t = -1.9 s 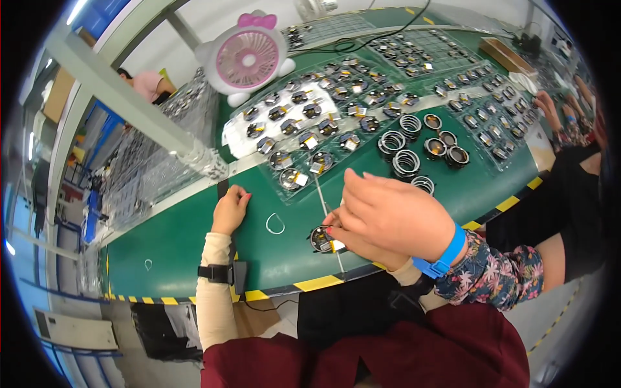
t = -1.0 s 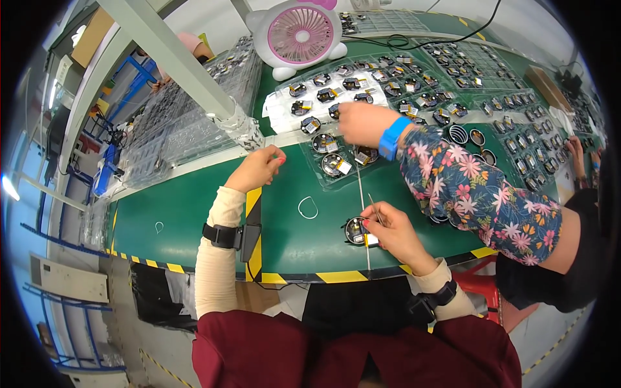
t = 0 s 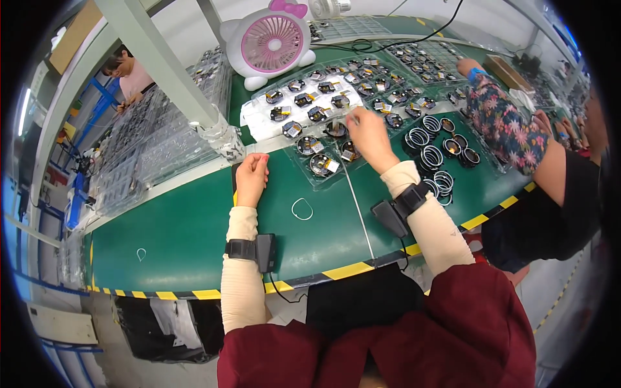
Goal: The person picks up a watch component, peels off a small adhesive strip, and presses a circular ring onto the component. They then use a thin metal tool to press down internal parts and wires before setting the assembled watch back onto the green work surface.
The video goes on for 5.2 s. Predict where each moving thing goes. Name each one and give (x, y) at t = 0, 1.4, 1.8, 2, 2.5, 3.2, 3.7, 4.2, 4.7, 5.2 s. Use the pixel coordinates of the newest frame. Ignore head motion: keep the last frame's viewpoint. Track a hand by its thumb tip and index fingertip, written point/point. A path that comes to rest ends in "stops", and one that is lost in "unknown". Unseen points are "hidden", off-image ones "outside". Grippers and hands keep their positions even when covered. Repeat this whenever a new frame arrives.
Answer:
thin metal tweezers: hidden (379, 231) (379, 235) (424, 231) (445, 192) (438, 188) (425, 194) (335, 182) (309, 172) (284, 154)
white ring-shaped adhesive backing: (302, 209) hidden (284, 164) (284, 164) hidden hidden hidden hidden hidden (258, 148)
small curled white backing strip: (141, 254) (160, 230) (283, 167) (278, 170) stops
black watch bezel ring: (426, 190) (426, 190) (426, 190) (426, 190) (426, 190) (426, 190) (420, 192) (328, 188) (304, 182) (265, 169)
white ring-shaped adhesive backing: hidden hidden hidden hidden hidden hidden (425, 192) (330, 187) (303, 181) (266, 164)
left hand: (264, 157)/(268, 158) (165, 235)/(162, 229) (284, 170)/(281, 156) (280, 159)/(268, 141) (245, 155)/(245, 151) (250, 159)/(252, 149) (351, 193)/(359, 183) (318, 183)/(330, 166) (293, 176)/(305, 161) (251, 164)/(263, 155)
right hand: (349, 119)/(350, 114) (388, 230)/(382, 225) (390, 235)/(383, 229) (429, 231)/(424, 223) (448, 198)/(446, 188) (438, 196)/(436, 186) (427, 199)/(423, 192) (330, 187)/(338, 192) (302, 181)/(308, 185) (283, 160)/(295, 162)

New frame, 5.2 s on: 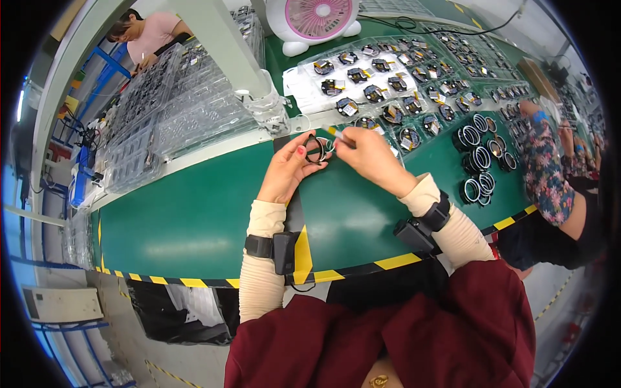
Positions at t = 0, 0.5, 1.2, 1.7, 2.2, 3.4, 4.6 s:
thin metal tweezers: (340, 136) (308, 128) (387, 106) (439, 96) (416, 97) (404, 134) (376, 152)
black watch bezel ring: (315, 149) (289, 150) (332, 163) (333, 164) (329, 169) (353, 173) (346, 183)
white ring-shaped adhesive backing: (324, 147) (303, 128) (304, 119) stops
round watch module with battery: (412, 104) (412, 104) (412, 104) (412, 104) (406, 103) (379, 152) (358, 155)
left hand: (302, 144)/(313, 134) (267, 141)/(290, 135) (314, 148)/(343, 147) (319, 148)/(345, 149) (320, 150)/(339, 150) (359, 160)/(366, 152) (352, 164)/(356, 162)
right hand: (339, 142)/(351, 146) (314, 135)/(322, 134) (429, 143)/(427, 136) (430, 103)/(431, 98) (410, 108)/(416, 103) (391, 136)/(389, 136) (372, 162)/(368, 158)

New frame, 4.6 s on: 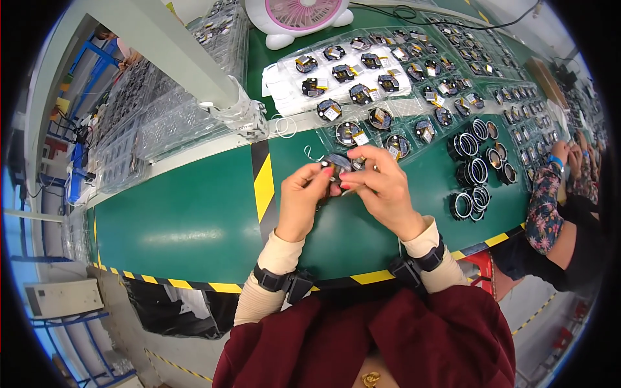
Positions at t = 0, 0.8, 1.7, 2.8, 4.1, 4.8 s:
thin metal tweezers: (357, 165) (370, 199) (374, 168) (389, 172) (356, 231) (358, 237)
black watch bezel ring: (325, 194) (329, 201) (330, 199) (326, 172) (336, 181) (340, 182)
round watch module with battery: (338, 166) (337, 168) (345, 172) (353, 161) (337, 181) (341, 182)
left hand: (332, 175)/(336, 172) (330, 176)/(337, 171) (335, 177)/(340, 169) (308, 164)/(331, 155) (324, 196)/(331, 157) (324, 193)/(331, 155)
right hand: (351, 176)/(347, 172) (351, 177)/(352, 168) (349, 172)/(343, 157) (354, 180)/(359, 151) (334, 206)/(343, 184) (338, 208)/(347, 185)

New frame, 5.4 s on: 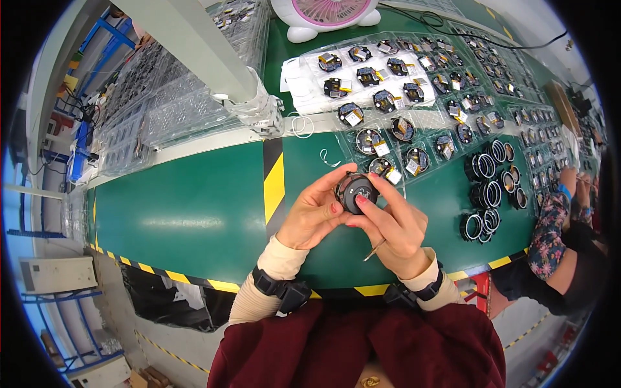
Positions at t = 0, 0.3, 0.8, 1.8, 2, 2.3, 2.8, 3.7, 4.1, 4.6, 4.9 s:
thin metal tweezers: (374, 251) (372, 252) (373, 253) (394, 201) (397, 193) (398, 185) (394, 188) (386, 194) (387, 191) (379, 192) (399, 180)
black watch bezel ring: (356, 194) (356, 195) (357, 196) (353, 192) (350, 187) (351, 191) (346, 191) (348, 196) (341, 190) (348, 196) (358, 184)
round watch module with battery: (358, 194) (357, 195) (358, 196) (353, 192) (350, 187) (351, 191) (348, 193) (348, 197) (342, 191) (347, 196) (358, 184)
left hand: (339, 205)/(352, 165) (341, 210)/(353, 167) (343, 213)/(354, 169) (349, 205)/(352, 184) (348, 197)/(349, 180) (348, 198)/(344, 178) (335, 187)/(342, 176) (345, 196)/(347, 188) (339, 192)/(339, 181) (328, 186)/(355, 195) (339, 188)/(348, 174)
right hand: (352, 220)/(365, 198) (350, 220)/(362, 200) (350, 221)/(363, 200) (364, 200)/(363, 183) (361, 196)/(359, 179) (365, 194)/(361, 176) (366, 191)/(360, 174) (361, 196)/(357, 174) (355, 197)/(355, 171) (357, 195)/(354, 175) (368, 184)/(361, 176)

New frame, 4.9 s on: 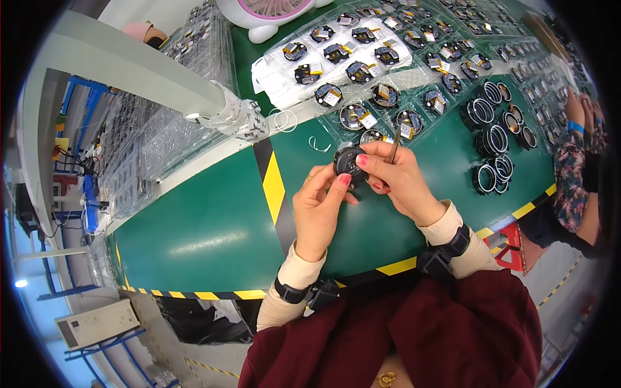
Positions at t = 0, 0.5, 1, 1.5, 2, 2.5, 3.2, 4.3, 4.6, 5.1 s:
thin metal tweezers: (394, 148) (409, 107) (415, 119) (457, 192) (425, 200) (384, 210) (316, 169) (323, 83) (331, 70) (367, 144)
black watch bezel ring: (351, 163) (384, 96) (414, 76) stops
round watch module with battery: (351, 163) (384, 96) (414, 76) stops
black watch bezel ring: hidden hidden (488, 181) (467, 172) (438, 172) (368, 197) (302, 179) (265, 172) (266, 188) (313, 196)
white ring-shaped adhesive backing: hidden hidden (489, 180) (467, 170) (438, 170) (366, 196) (311, 176) (298, 147) stops
round watch module with battery: (328, 95) (328, 95) (328, 95) (328, 95) (328, 95) (328, 95) (328, 95) (329, 95) (322, 98) (328, 162)
left hand: (333, 172)/(340, 156) (346, 173)/(336, 147) (346, 175)/(347, 155) (384, 198)/(396, 183) (386, 198)/(396, 176) (358, 206)/(370, 170) (291, 179)/(300, 156) (246, 161)/(271, 148) (256, 164)/(275, 156) (309, 165)/(323, 154)
right hand: (362, 161)/(354, 154) (394, 114)/(394, 104) (430, 117)/(431, 104) (463, 192)/(468, 184) (434, 194)/(436, 186) (371, 212)/(363, 201) (328, 173)/(327, 165) (334, 87)/(338, 83) (329, 95)/(330, 93) (339, 157)/(343, 154)

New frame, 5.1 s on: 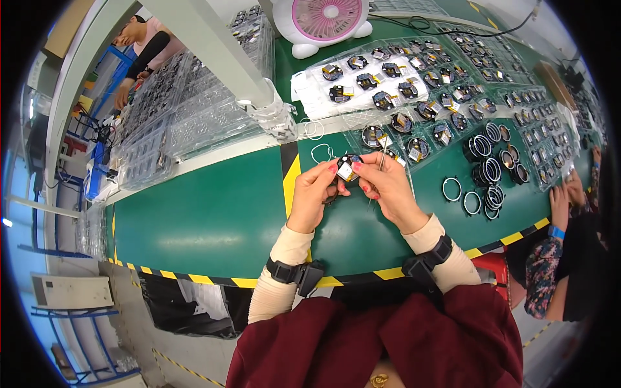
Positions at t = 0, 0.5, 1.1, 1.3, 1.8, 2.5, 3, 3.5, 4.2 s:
thin metal tweezers: (382, 158) (382, 163) (385, 164) (385, 166) (352, 190) (375, 180) (375, 177) stops
black watch bezel ring: (330, 194) (330, 197) (327, 199) (331, 200) (328, 200) (332, 201) (328, 200) (335, 202) (317, 188)
round watch module with battery: (348, 167) (349, 171) (348, 174) (351, 176) (341, 171) (339, 168) (334, 167) (347, 179) (356, 167)
left hand: (331, 169)/(343, 162) (332, 170)/(344, 167) (331, 172)/(344, 171) (336, 174)/(346, 172) (332, 172)/(335, 173) (332, 171)/(333, 171) (327, 172)/(328, 173) (343, 182)/(334, 171) (312, 166)/(317, 162)
right hand: (357, 165)/(360, 164) (355, 169)/(359, 167) (359, 169)/(358, 171) (360, 168)/(358, 169) (353, 185)/(351, 172) (355, 179)/(353, 165) (354, 181)/(350, 160) (359, 185)/(341, 169) (374, 167)/(346, 156)

